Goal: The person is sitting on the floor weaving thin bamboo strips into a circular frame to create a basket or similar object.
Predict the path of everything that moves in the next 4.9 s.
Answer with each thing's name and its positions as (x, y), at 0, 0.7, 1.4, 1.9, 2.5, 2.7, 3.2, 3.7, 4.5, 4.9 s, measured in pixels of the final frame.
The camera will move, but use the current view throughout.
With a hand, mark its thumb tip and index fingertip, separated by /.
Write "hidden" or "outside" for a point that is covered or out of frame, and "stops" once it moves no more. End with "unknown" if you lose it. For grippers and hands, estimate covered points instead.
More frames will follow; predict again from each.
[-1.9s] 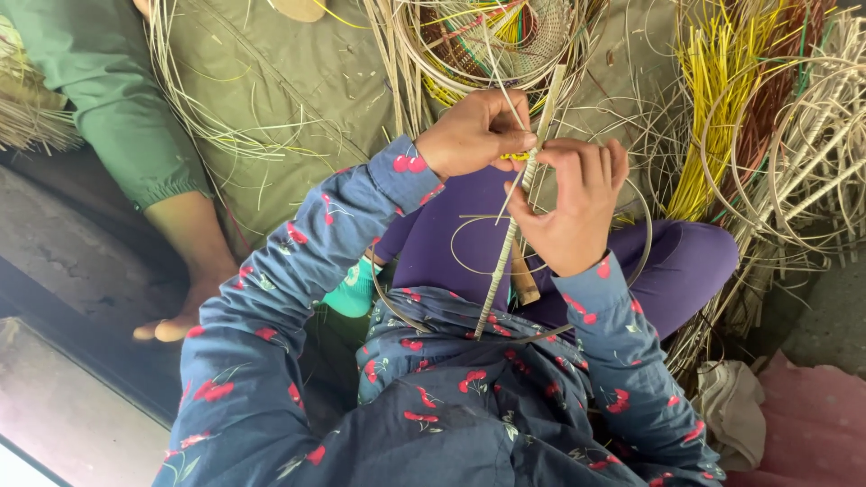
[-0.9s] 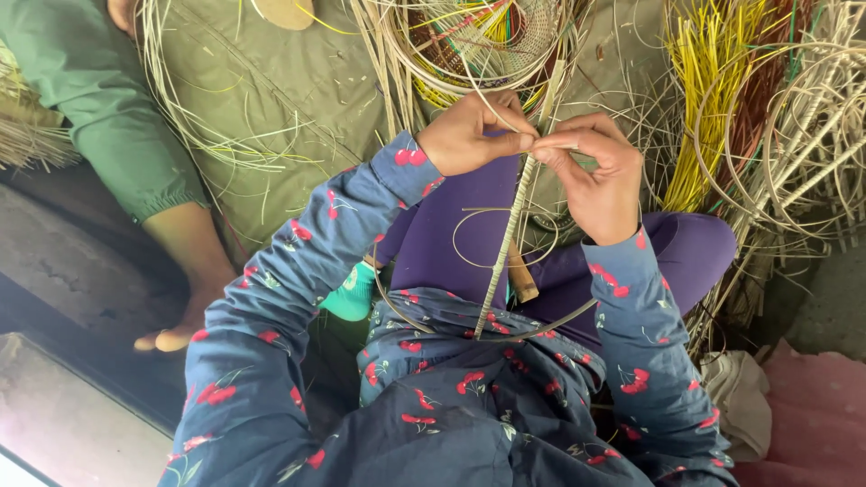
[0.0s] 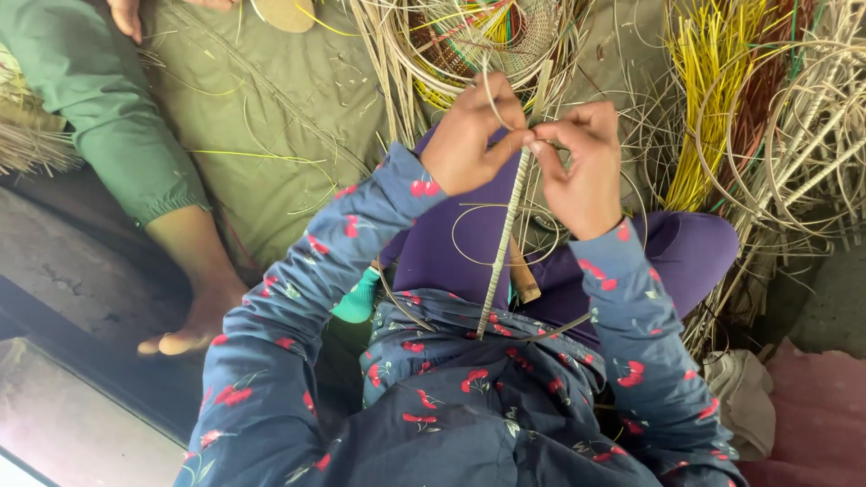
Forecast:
bamboo hoop frame with wrapped crossbar: (514, 207) (516, 211) (515, 210) (516, 211) (519, 208) (517, 208) (519, 208) (526, 207) (527, 216) (543, 211)
left hand: (526, 137)/(516, 136) (529, 134)/(525, 138) (532, 143)/(524, 146) (532, 137)/(525, 140) (529, 129)/(523, 136) (530, 131)/(527, 138) (513, 140)/(492, 141) (548, 156)/(538, 151) (559, 157)/(539, 151) (577, 155)/(567, 149)
right hand: (533, 142)/(536, 135) (539, 151)/(541, 147) (541, 160)/(538, 148) (527, 158)/(541, 149) (519, 160)/(546, 155) (532, 151)/(538, 150) (572, 165)/(565, 162) (572, 162)/(575, 171) (569, 129)/(568, 141) (579, 146)/(576, 132)

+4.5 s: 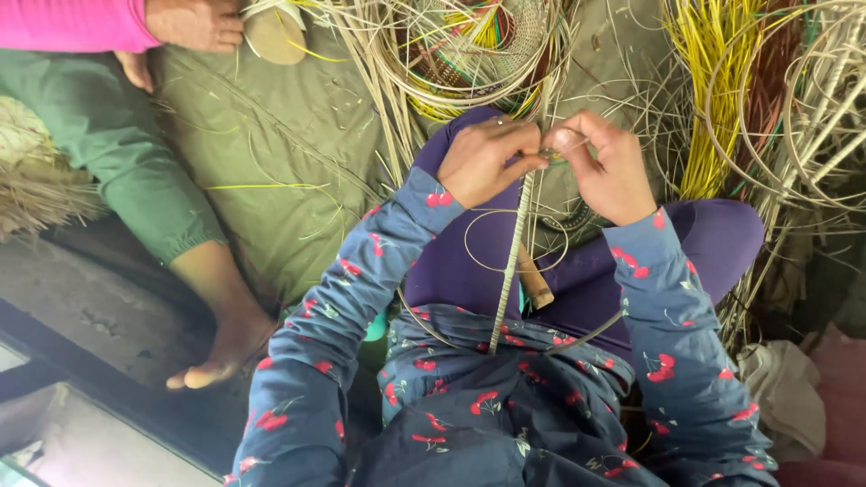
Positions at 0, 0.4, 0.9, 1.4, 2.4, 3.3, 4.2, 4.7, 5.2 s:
bamboo hoop frame with wrapped crossbar: (521, 223) (533, 218) (538, 218) (530, 227) (505, 227) (450, 227) (481, 234) (476, 228) (510, 220)
knife with curved black handle: (574, 219) hidden hidden hidden hidden hidden (617, 251) (482, 220) (495, 210)
left hand: (546, 163)/(526, 159) (563, 160)/(550, 156) (535, 151)/(535, 112) (537, 144)/(557, 115) (493, 138)/(492, 139) (450, 169)/(409, 141) (468, 207)/(430, 157) (430, 182)/(417, 175) (423, 192)/(430, 191)
right hand: (555, 134)/(555, 145) (564, 150)/(559, 138) (555, 174)/(545, 161) (563, 149)/(564, 138) (520, 215)/(529, 217) (556, 209)/(567, 186) (624, 180)/(602, 162) (470, 218)/(463, 191) (505, 225)/(478, 203)

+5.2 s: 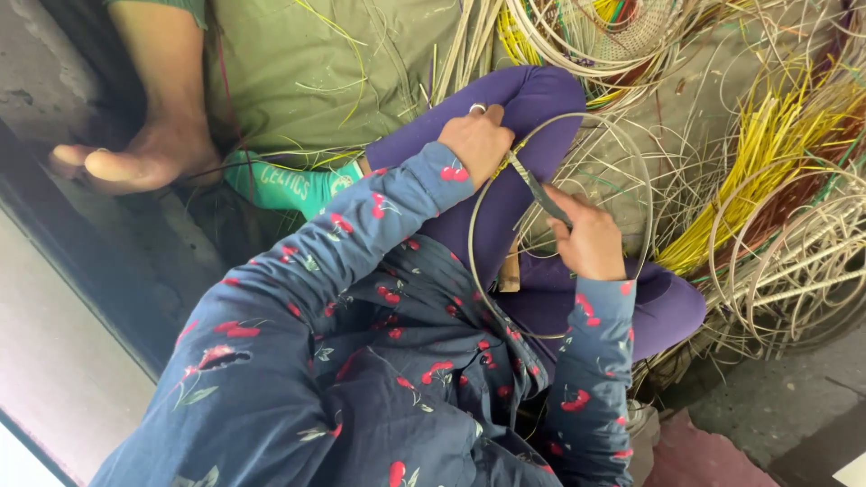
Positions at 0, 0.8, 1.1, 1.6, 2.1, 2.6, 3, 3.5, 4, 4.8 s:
bamboo hoop frame with wrapped crossbar: (558, 223) (582, 195) (589, 201) (586, 194) (584, 189) (681, 126) (707, 159) (684, 154) (649, 153) (653, 195)
knife with curved black handle: (547, 203) (523, 240) (520, 240) (516, 241) (665, 322) (568, 270) hidden hidden hidden (627, 248)
left hand: (494, 140)/(500, 143) (510, 186)/(503, 191) (508, 185)/(498, 187) (520, 189)/(512, 190) (489, 181)/(474, 201) (552, 202)/(553, 223) (575, 252)/(569, 250) (631, 206)/(635, 202) (619, 198)/(619, 196) (628, 206)/(608, 210)
right hand: (551, 224)/(541, 189) (529, 233)/(539, 184) (527, 230)/(522, 191) (521, 221)/(517, 189) (698, 315)/(733, 293) (603, 250)/(607, 242) (605, 246)/(600, 221) (611, 247)/(587, 241) (571, 256)/(548, 252) (632, 218)/(634, 215)

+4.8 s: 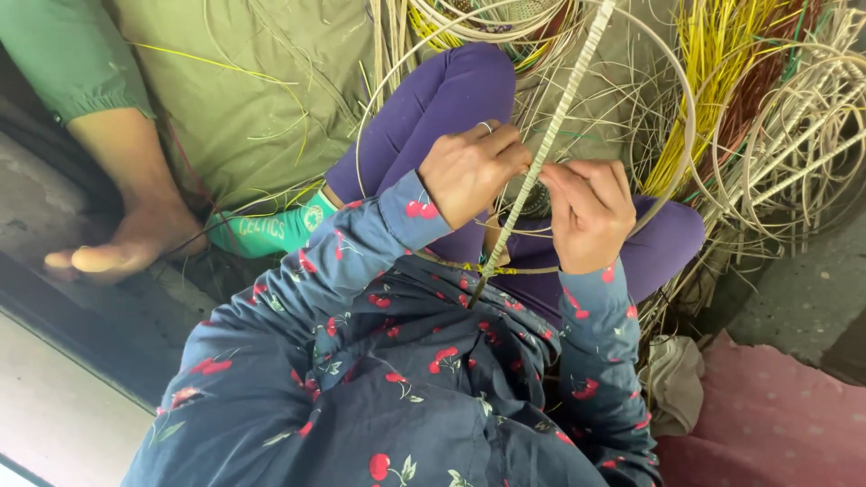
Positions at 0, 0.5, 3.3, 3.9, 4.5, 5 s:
bamboo hoop frame with wrapped crossbar: (552, 135) (531, 148) (524, 128) (528, 142) (541, 128) (552, 143)
left hand: (530, 155)/(517, 166) (509, 160)/(504, 170) outside (576, 6)/(566, 9) outside (528, 153)/(520, 155)
right hand: (543, 164)/(542, 162) (532, 165)/(531, 170) (675, 153)/(640, 180) (643, 208)/(622, 227) (590, 126)/(582, 108) (556, 142)/(552, 137)

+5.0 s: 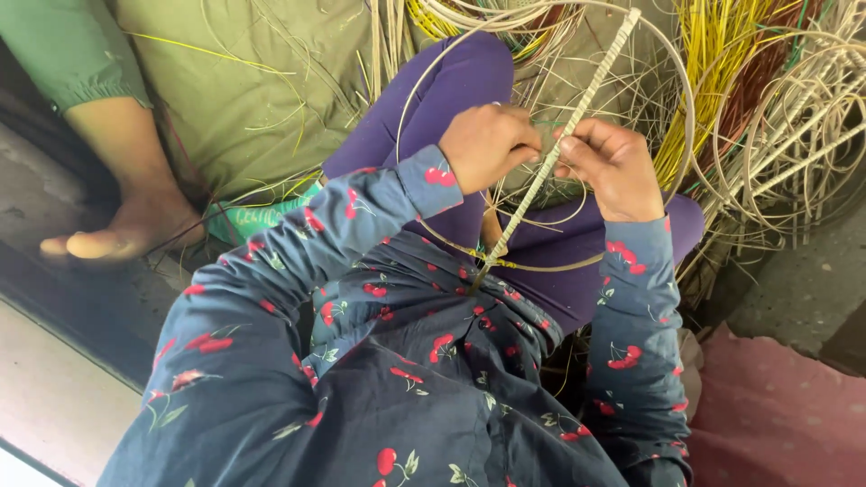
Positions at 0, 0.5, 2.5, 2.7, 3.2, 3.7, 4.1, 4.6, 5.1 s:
bamboo hoop frame with wrapped crossbar: (562, 142) (567, 149) (644, 194) (656, 185) (569, 153) (560, 145) (626, 172) (597, 184) (593, 188)
left hand: (537, 152)/(529, 154) (550, 154)/(537, 163) (450, 101)/(467, 85) (460, 104)/(467, 80) (441, 96)/(451, 84) (432, 89)/(441, 78) (473, 76)/(483, 72) (686, 69)/(686, 67) (705, 73)/(687, 74)
right hand: (565, 142)/(560, 136) (561, 169)/(559, 161) (700, 128)/(721, 113) (701, 136)/(725, 98) (543, 248)/(543, 231) (498, 240)/(506, 223) (748, 231)/(748, 205) (769, 210)/(718, 233) (747, 204)/(714, 256)

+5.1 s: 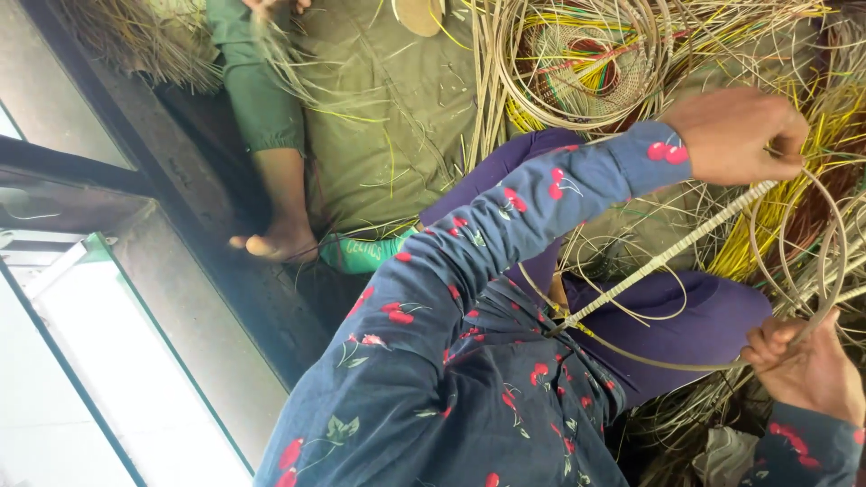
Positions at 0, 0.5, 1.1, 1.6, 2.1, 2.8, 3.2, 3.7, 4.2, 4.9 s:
bamboo hoop frame with wrapped crossbar: (670, 252) outside outside outside outside outside outside stops
flat bamboo stick: hidden hidden hidden hidden hidden hidden hidden (477, 115) (565, 204) (611, 274)
left hand: (791, 165)/(773, 164) (748, 130)/(759, 126) (567, 133)/(584, 139) (641, 243)/(651, 240) (626, 273)/(635, 267) (567, 178)/(573, 174) (472, 158)/(462, 154) (455, 177)/(451, 169) (582, 357)/(578, 350) (622, 243)/(627, 229)
right hand: (832, 299)/(794, 345) (786, 362)/(745, 334) (798, 360)/(795, 371) (663, 313)/(662, 291) (817, 372)/(812, 370) (835, 385)/(827, 392) (680, 341)/(687, 338) (673, 334)/(673, 340) (583, 294)/(576, 279) (614, 327)/(604, 313)

